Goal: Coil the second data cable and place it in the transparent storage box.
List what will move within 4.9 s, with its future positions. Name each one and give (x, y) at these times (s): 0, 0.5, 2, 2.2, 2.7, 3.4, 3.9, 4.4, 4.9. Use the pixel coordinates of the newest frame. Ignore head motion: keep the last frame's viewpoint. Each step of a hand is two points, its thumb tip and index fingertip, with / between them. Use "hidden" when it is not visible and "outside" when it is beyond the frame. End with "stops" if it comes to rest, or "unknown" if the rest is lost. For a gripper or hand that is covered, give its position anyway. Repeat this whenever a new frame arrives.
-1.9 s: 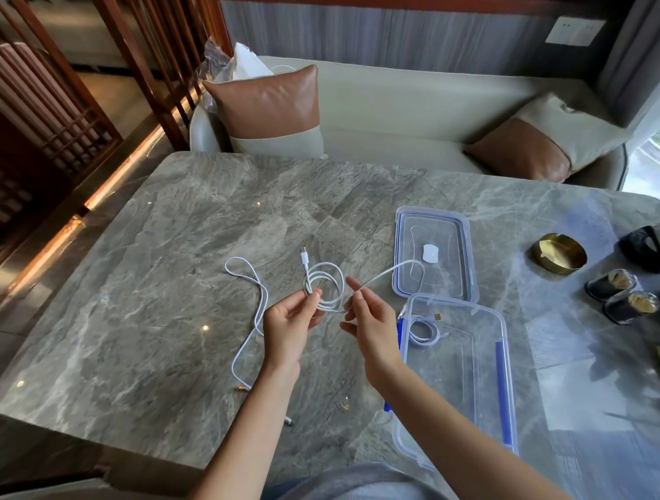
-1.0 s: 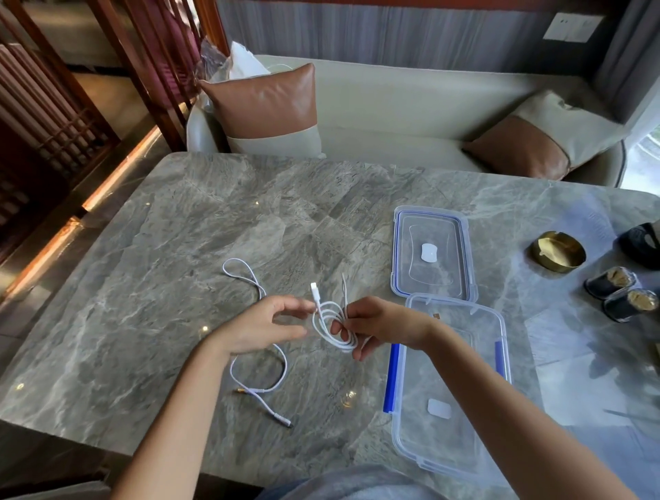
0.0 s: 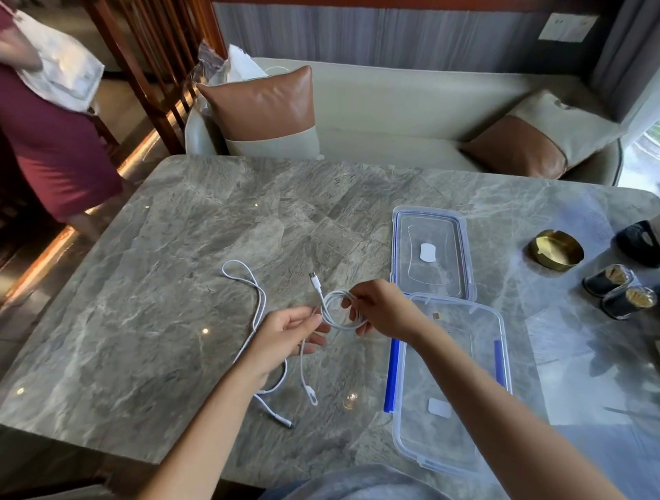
thin white data cable: (339, 310) (332, 299) (324, 306) (326, 308) (328, 344) (333, 331) (324, 317) (316, 325) (332, 342)
left hand: (321, 317)/(330, 314) (318, 304)/(328, 303) (314, 314)/(323, 313) (314, 314)/(324, 313) (304, 311)/(319, 295) (312, 342)/(319, 342) (319, 332)/(327, 325) (311, 320)/(307, 331) (333, 335)/(333, 332)
right hand: (357, 298)/(351, 313) (345, 288)/(334, 290) (334, 298)/(324, 296) (336, 307)/(328, 308) (337, 334)/(331, 340) (343, 317)/(332, 323) (338, 307)/(327, 296) (324, 326)/(317, 313) (327, 332)/(319, 333)

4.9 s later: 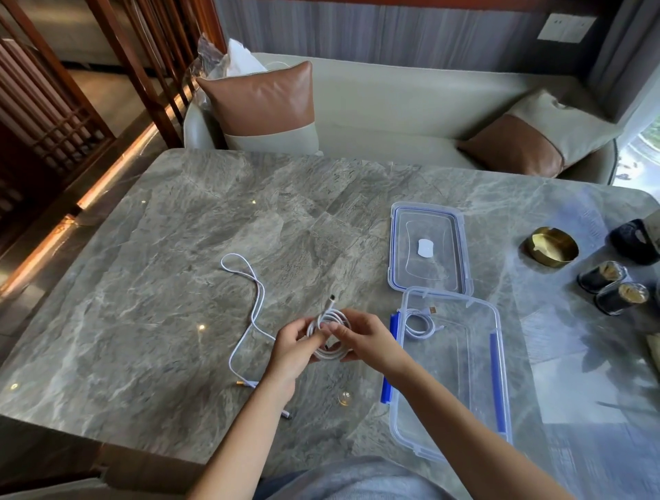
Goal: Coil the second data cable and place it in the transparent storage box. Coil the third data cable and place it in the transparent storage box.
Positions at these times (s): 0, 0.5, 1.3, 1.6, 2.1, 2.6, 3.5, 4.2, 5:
thin white data cable: (330, 333) (362, 349) (460, 341) (461, 331) (462, 327) (459, 330) (451, 337) stops
thicker white data cable: (253, 323) (253, 323) (253, 323) (253, 323) (253, 323) (253, 323) (255, 330) (277, 331) (314, 306)
left hand: (331, 326)/(331, 323) (354, 341)/(358, 339) (458, 350)/(444, 336) (453, 342)/(462, 334) (455, 339)/(464, 340) (419, 329)/(433, 324) (251, 386)/(250, 382) (276, 332)/(279, 334) (303, 306)/(316, 301)
right hand: (325, 323)/(318, 324) (372, 334)/(366, 334) (470, 324)/(463, 316) (467, 308)/(457, 307) (470, 308)/(457, 313) (413, 295)/(411, 282) (281, 403)/(280, 401) (300, 322)/(299, 323) (306, 310)/(301, 311)

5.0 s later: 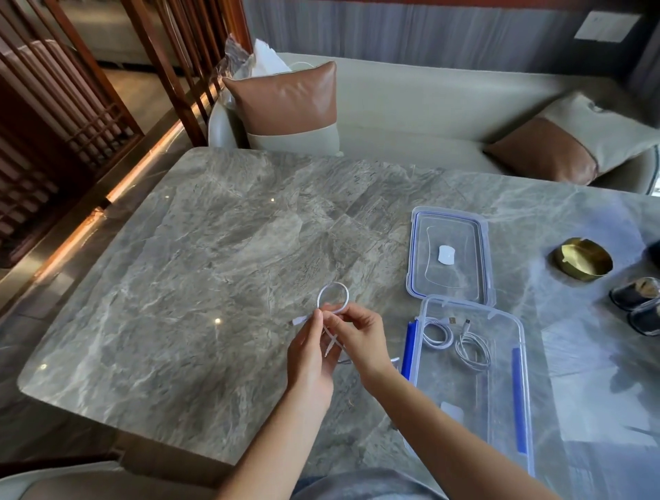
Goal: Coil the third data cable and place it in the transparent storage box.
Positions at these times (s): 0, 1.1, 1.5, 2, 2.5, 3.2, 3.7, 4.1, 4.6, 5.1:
thicker white data cable: (331, 309) (313, 293) (313, 295) (316, 310) (317, 320) (322, 350) (337, 301) (345, 294) (339, 318) (336, 311)
left hand: (320, 310)/(333, 306) (297, 309)/(303, 301) (300, 312)/(308, 309) (311, 320)/(316, 316) (310, 331)/(320, 320) (333, 326)/(334, 328) (243, 332)/(251, 340) (253, 356)/(223, 349) (348, 310)/(353, 295) (327, 297)/(343, 300)
right hand: (323, 314)/(319, 315) (328, 294)/(315, 295) (326, 294)/(316, 300) (331, 304)/(325, 315) (333, 323)/(322, 325) (330, 343)/(320, 344) (360, 296)/(352, 296) (378, 283)/(368, 281) (358, 313)/(346, 312) (357, 291)/(349, 290)

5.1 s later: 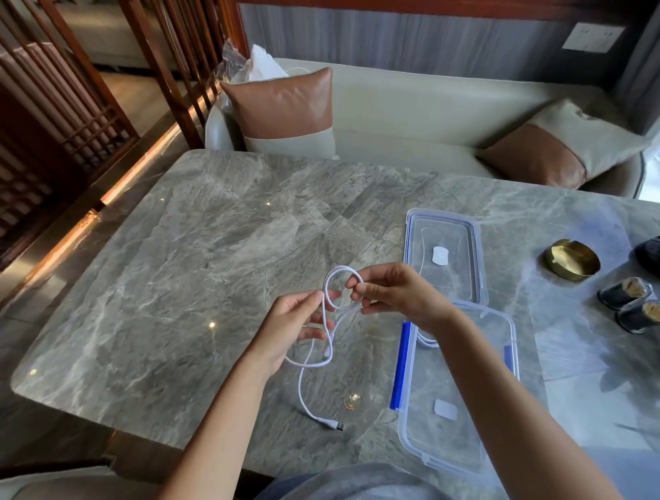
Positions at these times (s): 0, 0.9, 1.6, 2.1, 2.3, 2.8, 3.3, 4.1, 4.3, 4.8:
thicker white data cable: (332, 309) (334, 300) (311, 283) (329, 293) (328, 296) (339, 341) (351, 342) (334, 311) (333, 309) (330, 302)
left hand: (323, 294)/(339, 297) (332, 301)/(332, 302) (308, 283)/(308, 281) (326, 301)/(334, 294) (323, 304)/(331, 303) (308, 292)/(321, 278) (336, 317)/(334, 321) (319, 305)/(332, 306) (317, 302)/(328, 299) (312, 301)/(326, 298)
right hand: (353, 288)/(345, 286) (346, 290)/(338, 283) (333, 293)/(321, 319) (346, 288)/(328, 292) (339, 299)/(327, 299) (333, 336)/(331, 348) (358, 328)/(349, 334) (349, 296)/(343, 297) (347, 297)/(339, 289) (357, 288)/(348, 295)

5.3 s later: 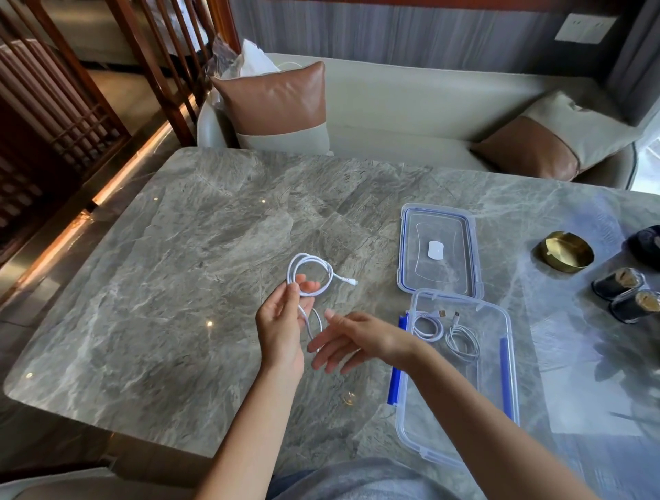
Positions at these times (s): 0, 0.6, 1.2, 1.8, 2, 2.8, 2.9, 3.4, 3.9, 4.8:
thicker white data cable: (309, 277) (313, 293) (307, 290) (332, 316) (333, 324) (342, 337) (342, 333) (336, 313) (313, 285) (312, 285)
left hand: (294, 284)/(306, 278) (293, 297)/(303, 289) (288, 296)/(296, 288) (313, 304)/(327, 305) (313, 297)/(331, 311) (330, 308)/(341, 328) (328, 308)/(341, 324) (320, 303)/(325, 319) (301, 286)/(312, 294) (295, 275)/(305, 282)
right hand: (325, 306)/(309, 349) (360, 288)/(355, 281) (370, 283)/(364, 286) (341, 309)/(333, 312) (339, 317)/(334, 321) (346, 324)/(338, 329) (346, 317)/(338, 322) (344, 291)/(334, 298) (341, 299)/(331, 332) (331, 304)/(327, 312)

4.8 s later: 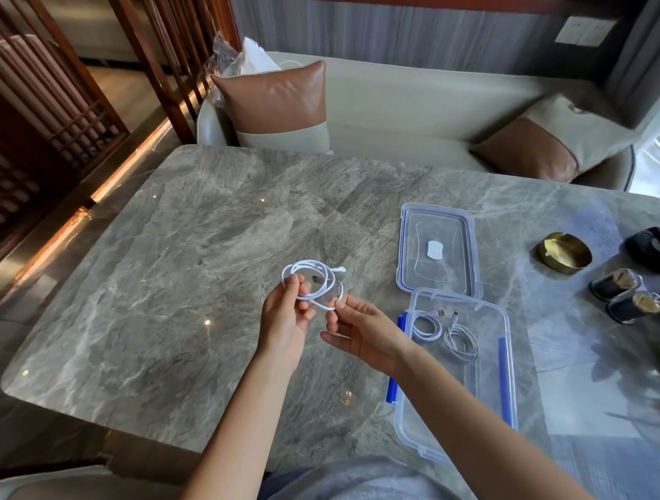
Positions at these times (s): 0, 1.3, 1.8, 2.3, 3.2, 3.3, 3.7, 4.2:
thicker white data cable: (312, 282) (329, 316) (332, 317) (332, 317) (339, 329) (339, 330) (329, 328) (341, 326)
left hand: (295, 273)/(305, 279) (313, 299)/(311, 293) (308, 298)/(319, 292) (316, 314)/(328, 305) (344, 313)/(345, 304) (343, 310)/(341, 304) (325, 298)/(320, 302) (328, 305)/(326, 311)
right hand: (331, 302)/(327, 310) (346, 308)/(341, 323) (345, 304)/(338, 318) (340, 301)/(341, 319) (334, 309)/(335, 332) (332, 308)/(331, 328) (338, 318)/(336, 315) (345, 309)/(340, 306)

